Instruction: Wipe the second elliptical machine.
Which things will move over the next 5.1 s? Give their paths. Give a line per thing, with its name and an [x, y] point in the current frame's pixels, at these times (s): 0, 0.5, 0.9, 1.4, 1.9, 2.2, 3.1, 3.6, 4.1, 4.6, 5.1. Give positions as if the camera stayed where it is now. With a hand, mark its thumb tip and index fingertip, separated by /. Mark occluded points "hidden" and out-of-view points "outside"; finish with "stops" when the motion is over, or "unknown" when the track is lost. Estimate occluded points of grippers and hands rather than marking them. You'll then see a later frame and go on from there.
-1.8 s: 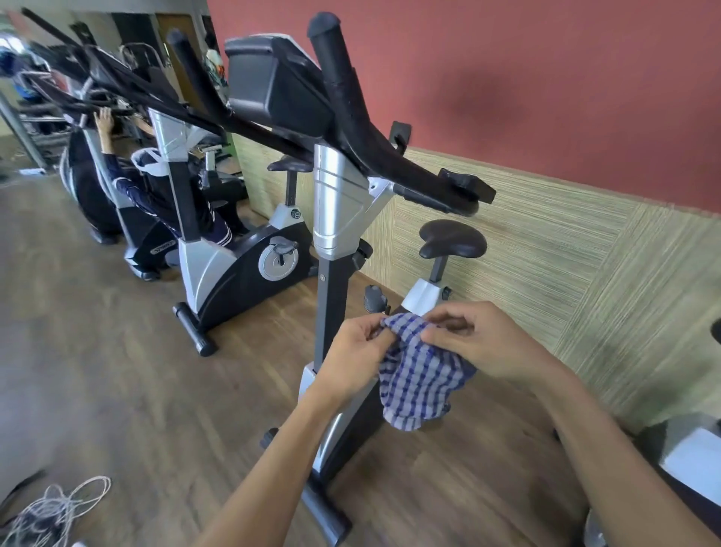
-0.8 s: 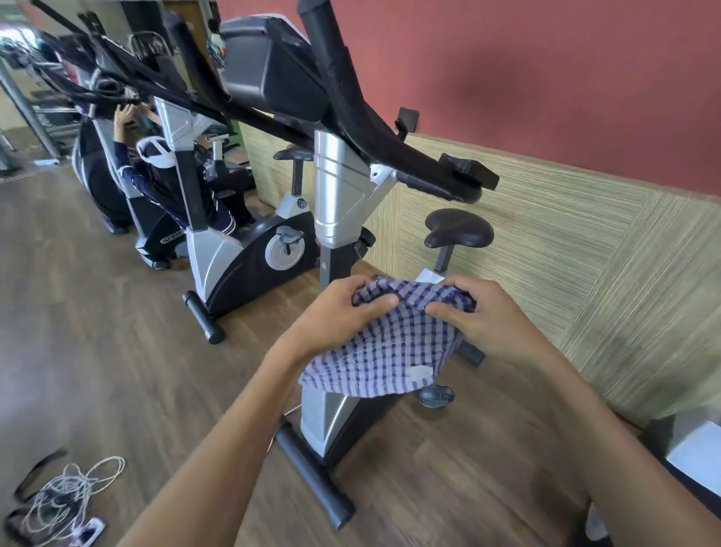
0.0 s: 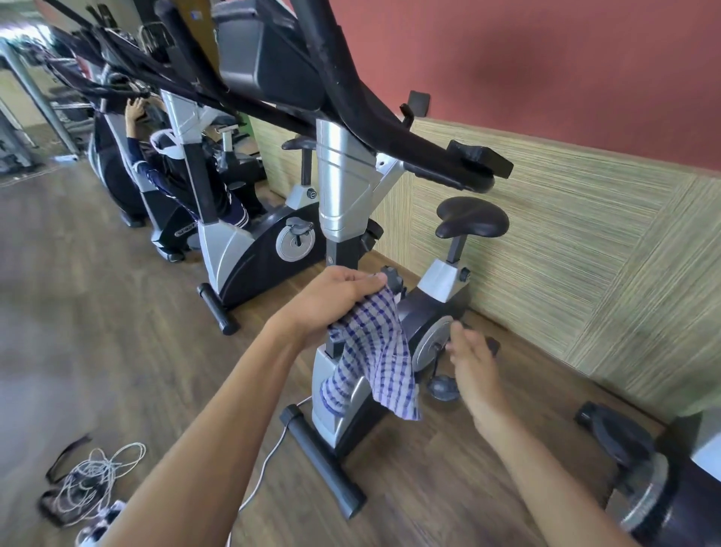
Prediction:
blue and white checkered cloth: [374, 350] [374, 329] [372, 336] [381, 325] [388, 349] [386, 361] [391, 317] [393, 308] [409, 268] [404, 85] [325, 58]
left hand: [387, 277]/[389, 308] [361, 264]/[375, 276] [326, 274]/[337, 283] [324, 306]/[321, 285] [343, 301]/[337, 309] [377, 310]/[373, 322] [378, 297]/[375, 287] [374, 299]/[361, 283] [382, 253]/[385, 244] [274, 53]/[276, 39] outside
right hand: [455, 322]/[443, 338] [400, 341]/[392, 341] [421, 312]/[433, 315] [427, 303]/[426, 293] [412, 301]/[423, 305] [387, 315]/[387, 321] [408, 311]/[405, 300] [408, 307]/[414, 267] [440, 234]/[412, 226] [459, 26]/[423, 16] [315, 60]/[363, 14]

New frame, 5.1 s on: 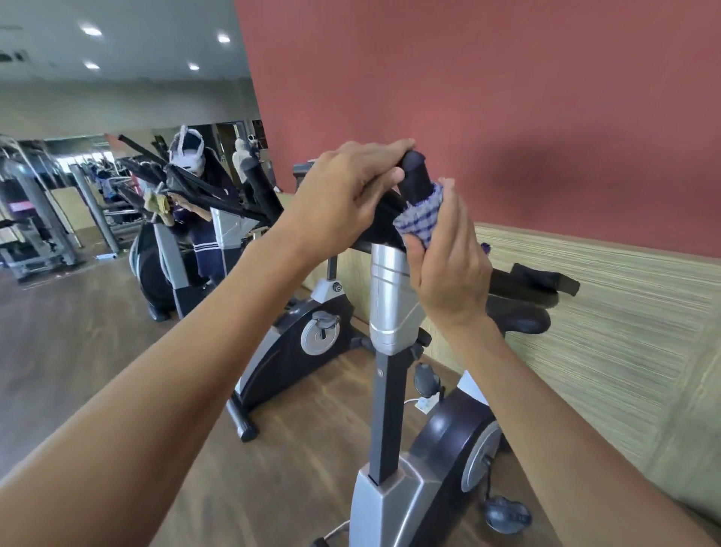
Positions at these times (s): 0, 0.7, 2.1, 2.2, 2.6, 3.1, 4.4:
blue and white checkered cloth: [420, 217] [417, 203] [439, 253] [426, 223] [491, 277] [481, 270] [492, 281]
left hand: [395, 167]/[405, 143] [395, 160]/[404, 135] [394, 164]/[408, 137] [393, 165]/[405, 139] [418, 217]/[427, 172] [448, 223]/[423, 216] [445, 222]/[424, 215]
right hand: [413, 220]/[456, 182] [407, 204]/[452, 170] [433, 254]/[461, 211] [420, 229]/[447, 189] [496, 276]/[488, 247] [504, 252]/[484, 267] [515, 261]/[499, 271]

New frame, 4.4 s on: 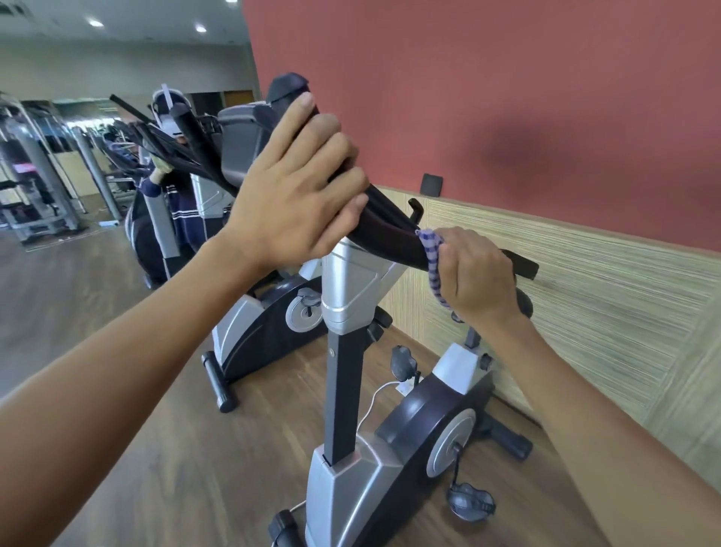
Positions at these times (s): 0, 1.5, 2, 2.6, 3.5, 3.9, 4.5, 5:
blue and white checkered cloth: [431, 257] [444, 264] [466, 270] [478, 282] [462, 283] [477, 287] [468, 273] [435, 261]
left hand: [352, 178]/[334, 170] [371, 190]/[324, 180] [405, 236]/[394, 183] [431, 259]/[427, 208] [430, 256]/[425, 210] [429, 252]/[423, 207] [427, 253]/[413, 217] [426, 266]/[429, 213]
right hand: [454, 234]/[442, 247] [437, 264]/[472, 245] [475, 269]/[500, 276] [482, 280]/[507, 283] [466, 280]/[495, 278] [481, 283]/[508, 285] [483, 266]/[503, 273] [433, 268]/[469, 244]

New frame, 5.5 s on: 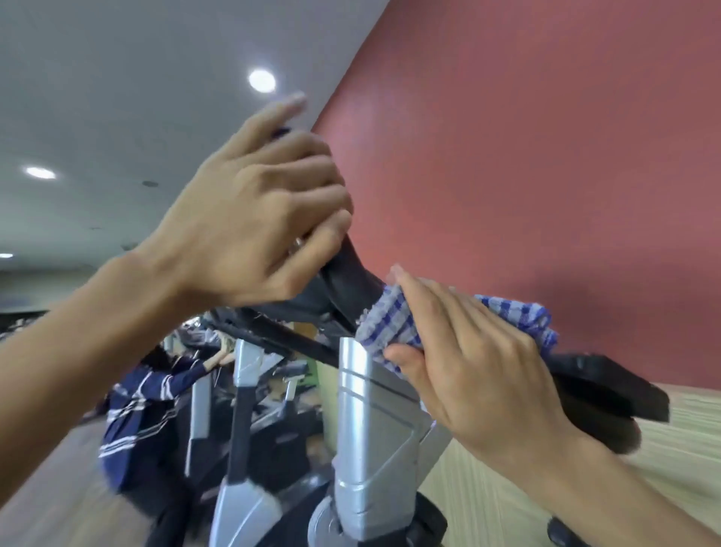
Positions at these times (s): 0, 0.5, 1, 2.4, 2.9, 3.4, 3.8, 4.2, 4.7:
blue and white checkered cloth: [391, 324] [373, 305] [377, 296] [521, 282] [552, 290] [580, 319] [598, 344] [600, 346] [608, 366]
left hand: [339, 194]/[327, 207] [340, 169]/[321, 219] [341, 176]/[320, 216] [496, 251]/[466, 266] [530, 268]/[539, 288] [545, 285]/[557, 303] [576, 302]/[582, 313] [603, 341]/[587, 310] [631, 352]/[599, 325]
right hand: [393, 336]/[408, 269] [376, 297]/[374, 276] [362, 287]/[358, 286] [506, 249]/[494, 272] [540, 256]/[516, 286] [572, 297]/[550, 289] [552, 322]/[562, 310] [553, 322]/[567, 305] [543, 356]/[575, 354]

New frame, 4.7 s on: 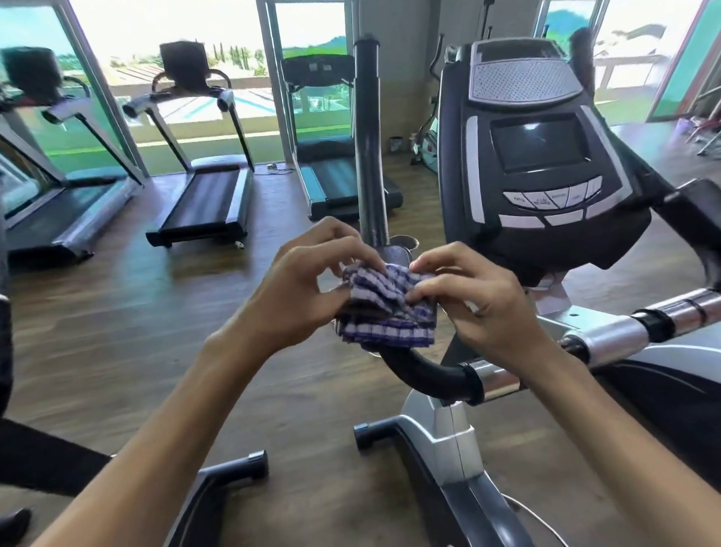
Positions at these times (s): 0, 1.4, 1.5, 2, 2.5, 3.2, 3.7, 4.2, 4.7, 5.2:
blue and white checkered cloth: [388, 307] [349, 296] [352, 280] [363, 270] [357, 278] [359, 253] [459, 333] [484, 340] [504, 346] [523, 336]
left hand: [352, 281]/[376, 266] [323, 207]/[333, 197] [341, 186]/[353, 172] [372, 168]/[386, 135] [371, 168]/[384, 133] [373, 167]/[384, 132] [389, 187]/[384, 163] [408, 233]/[395, 214] [411, 242]/[389, 213] [417, 253]/[386, 210]
right hand: [436, 288]/[412, 294] [360, 307]/[360, 247] [366, 289]/[370, 236] [366, 282]/[384, 234] [359, 288]/[381, 241] [343, 253]/[372, 207] [454, 315]/[445, 295] [425, 359]/[440, 344] [514, 342]/[509, 332] [544, 327]/[534, 332]

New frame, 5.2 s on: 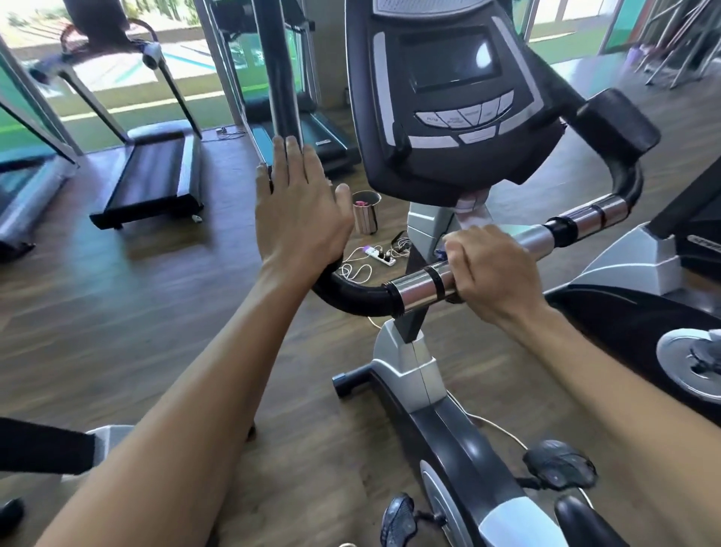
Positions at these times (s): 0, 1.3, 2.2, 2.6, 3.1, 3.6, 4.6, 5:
blue and white checkered cloth: [442, 254] hidden hidden [357, 267] [372, 277] [216, 259] outside outside
left hand: [332, 183]/[298, 142] [330, 188]/[298, 150] [333, 193]/[300, 152] [341, 190]/[293, 139] [349, 220]/[309, 164] [168, 238]/[234, 267] outside outside
right hand: [456, 241]/[453, 250] [483, 223]/[462, 233] [430, 253]/[425, 256] [366, 276]/[371, 270] [378, 276]/[376, 269] [214, 203]/[198, 191] outside outside

